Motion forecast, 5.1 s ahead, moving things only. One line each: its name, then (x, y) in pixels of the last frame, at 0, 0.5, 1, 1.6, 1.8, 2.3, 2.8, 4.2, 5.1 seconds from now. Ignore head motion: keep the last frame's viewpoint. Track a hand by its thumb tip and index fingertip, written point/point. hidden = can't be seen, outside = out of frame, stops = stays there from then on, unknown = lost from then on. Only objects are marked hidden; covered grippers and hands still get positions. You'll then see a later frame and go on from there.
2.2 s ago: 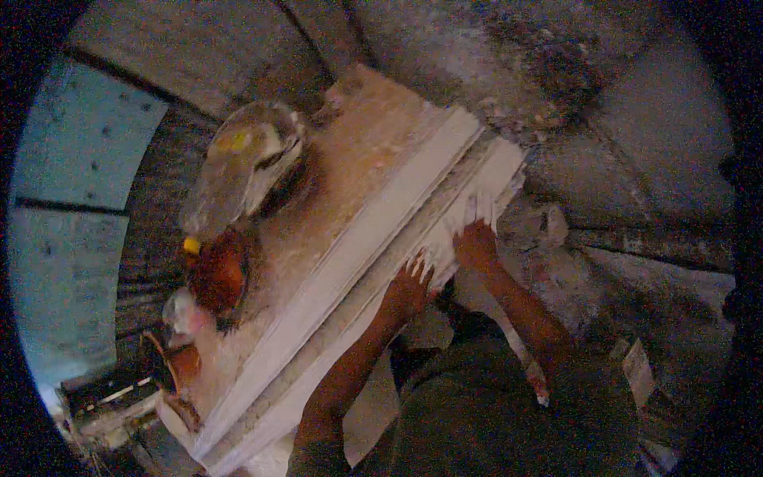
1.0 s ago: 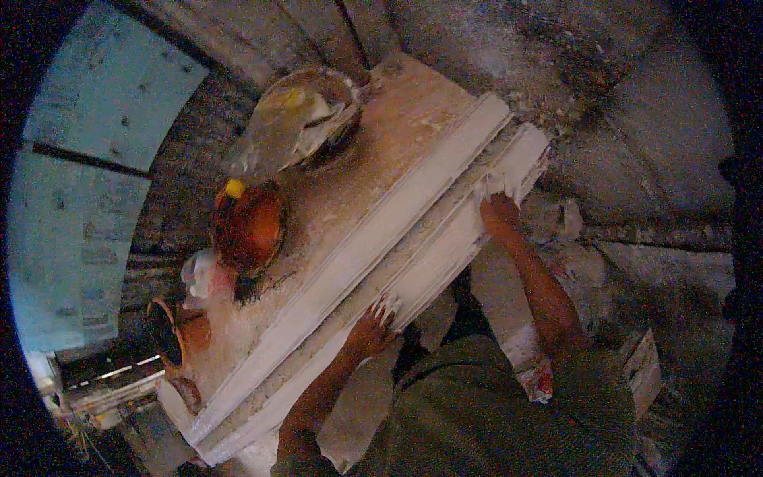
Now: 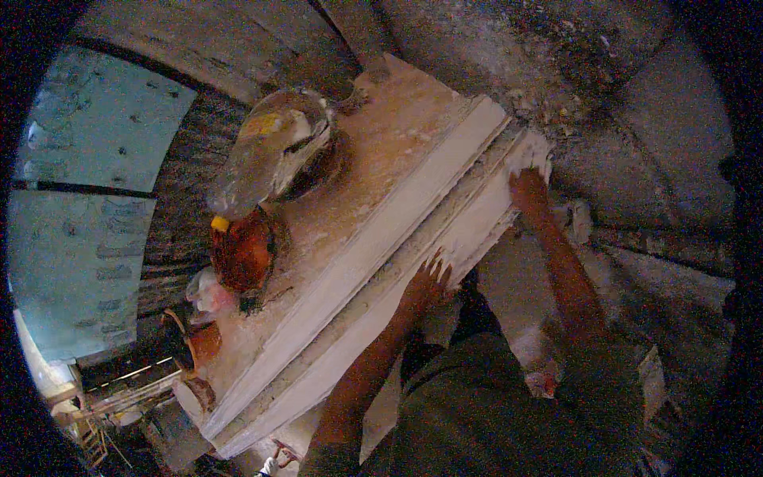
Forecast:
left hand: (455, 290)/(446, 266) (375, 361)/(365, 339) (360, 371)/(360, 353) (368, 359)/(368, 342) (381, 345)/(382, 328) (450, 263)/(448, 239) (365, 356)/(360, 333) (457, 230)/(452, 210) (418, 278)/(408, 252)
right hand: (510, 177)/(522, 178) (410, 312)/(430, 299) (392, 328)/(408, 314) (387, 337)/(399, 325) (401, 326)/(410, 316) (464, 287)/(478, 267) (405, 317)/(424, 308) (478, 197)/(488, 191) (480, 240)/(481, 227)

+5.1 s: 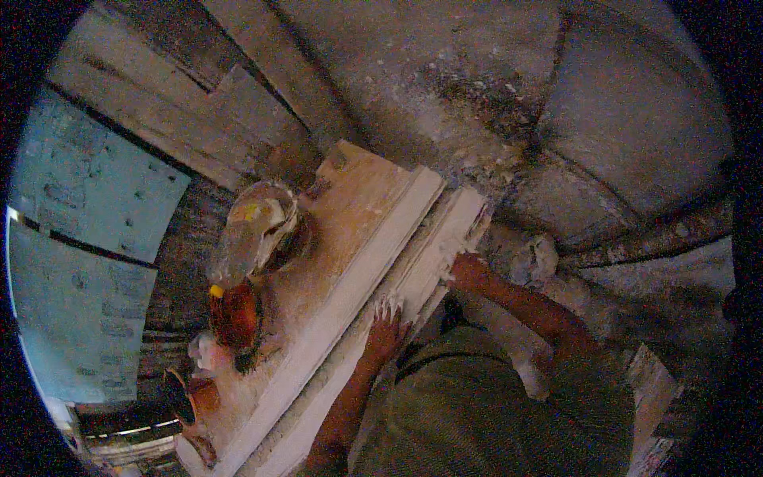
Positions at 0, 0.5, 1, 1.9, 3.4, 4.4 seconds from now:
left hand: (406, 325)/(395, 304) (434, 292)/(426, 274) (426, 308)/(413, 287) (458, 215)/(441, 186) (450, 243)/(437, 224) (458, 312)/(446, 299)
right hand: (460, 288)/(460, 276) (460, 281)/(459, 265) (472, 245)/(480, 227) (464, 203)/(470, 195) (467, 272)/(477, 264) (487, 248)/(501, 242)

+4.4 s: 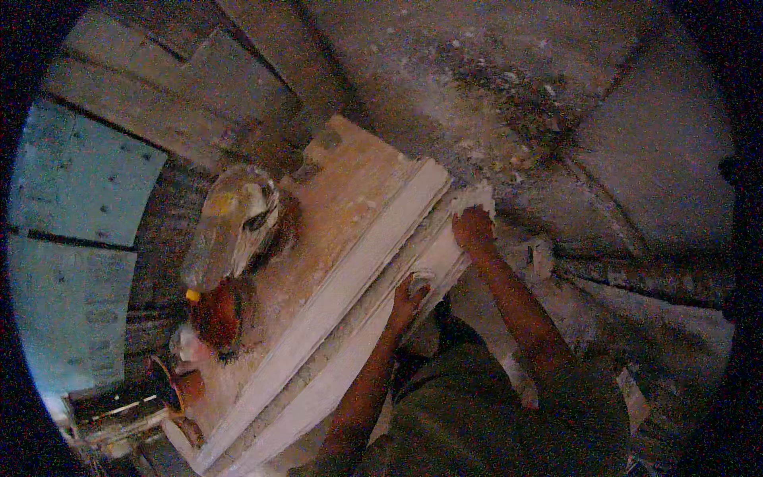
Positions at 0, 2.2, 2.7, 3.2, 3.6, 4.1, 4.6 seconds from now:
left hand: (428, 287)/(417, 274) (388, 373)/(378, 346) (344, 433)/(340, 412) (296, 462)/(292, 448) (294, 464)/(297, 452) (304, 448)/(306, 432) (365, 398)/(366, 378)
right hand: (451, 219)/(467, 212) (500, 197)/(506, 192) (400, 340)/(419, 331) (301, 456)/(314, 441) (290, 440)/(305, 433) (337, 378)/(360, 376) (408, 301)/(427, 302)

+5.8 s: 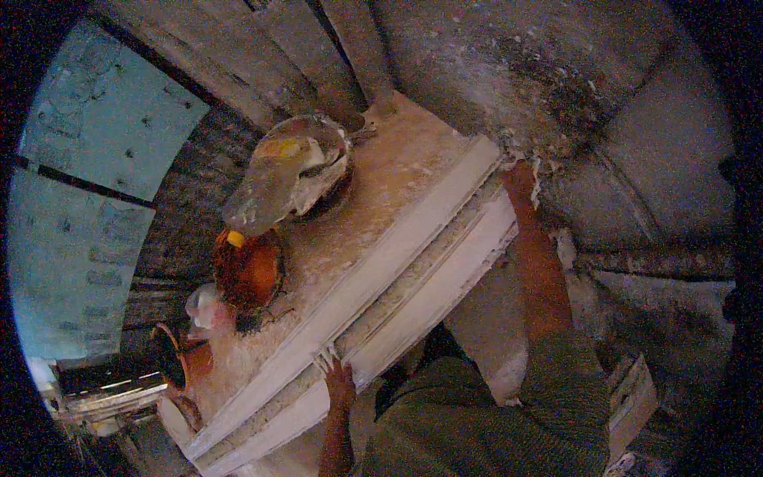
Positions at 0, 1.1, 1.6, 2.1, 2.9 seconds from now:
left hand: (351, 366)/(335, 354) (356, 370)/(338, 357) (353, 376)/(336, 366) (332, 401)/(314, 392) (291, 423)/(282, 415)
right hand: (507, 168)/(516, 164) (387, 242)/(401, 241) (446, 192)/(452, 190) (388, 254)/(404, 249) (285, 352)/(305, 343)

